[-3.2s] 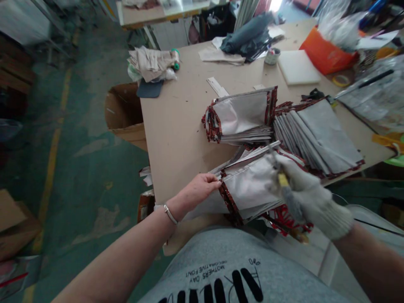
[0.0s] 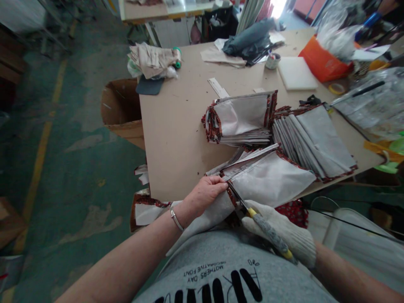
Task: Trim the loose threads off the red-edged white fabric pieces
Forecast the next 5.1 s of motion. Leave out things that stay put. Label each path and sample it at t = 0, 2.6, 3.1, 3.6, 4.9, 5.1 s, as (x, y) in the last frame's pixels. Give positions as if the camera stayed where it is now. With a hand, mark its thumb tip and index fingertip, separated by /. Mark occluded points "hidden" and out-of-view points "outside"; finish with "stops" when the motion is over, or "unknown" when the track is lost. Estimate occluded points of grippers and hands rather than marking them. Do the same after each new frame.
scissors with yellow and grey handles: (252, 213) (275, 190) (253, 208) (248, 206) hidden hidden
red-edged white fabric piece: (205, 219) (263, 177) (263, 177) (263, 177) (263, 177) hidden
red-edged white fabric piece: hidden (209, 214) (209, 214) (210, 214) (246, 203) (257, 191)
left hand: (230, 187)/(227, 191) (231, 187)/(229, 191) (231, 187)/(233, 189) (230, 189)/(231, 191) (214, 203)/(208, 212) (221, 200)/(221, 206)
right hand: (241, 224)/(239, 218) (258, 207)/(252, 191) (245, 216)/(238, 214) (237, 213)/(233, 206) unknown

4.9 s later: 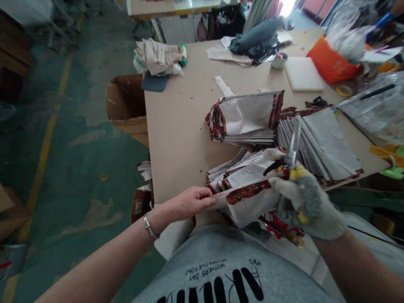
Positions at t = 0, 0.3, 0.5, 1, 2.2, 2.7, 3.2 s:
scissors with yellow and grey handles: hidden hidden hidden (255, 214) (250, 199) hidden hidden
red-edged white fabric piece: (249, 202) (262, 191) (276, 177) (276, 177) (276, 177) hidden hidden
red-edged white fabric piece: hidden (197, 224) (207, 217) (210, 213) (211, 224) (248, 199) (279, 178)
red-edged white fabric piece: hidden hidden hidden hidden hidden (202, 221) (212, 207)
left hand: (217, 201)/(211, 210) (225, 198)/(224, 204) (233, 188)/(230, 193) (231, 188)/(228, 189) (235, 202)/(237, 206) (226, 198)/(224, 206) (234, 184)/(232, 187)

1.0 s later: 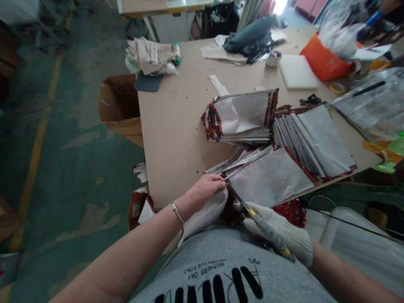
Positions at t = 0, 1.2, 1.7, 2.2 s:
scissors with yellow and grey handles: (252, 214) (246, 199) hidden hidden
red-edged white fabric piece: (206, 215) (207, 226) (244, 199) (274, 176)
red-edged white fabric piece: hidden hidden (198, 223) (208, 209)
left hand: (227, 188)/(224, 190) (231, 203)/(233, 207) (222, 199)/(220, 207) (230, 184)/(228, 187)
right hand: (243, 225)/(240, 221) (233, 209)/(228, 183) unknown

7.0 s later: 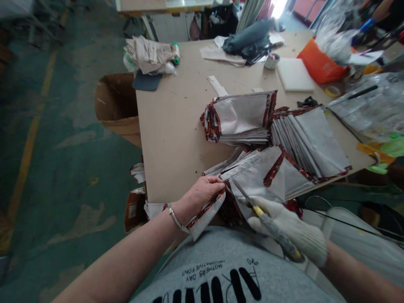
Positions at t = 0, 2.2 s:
red-edged white fabric piece: (206, 215) (264, 178)

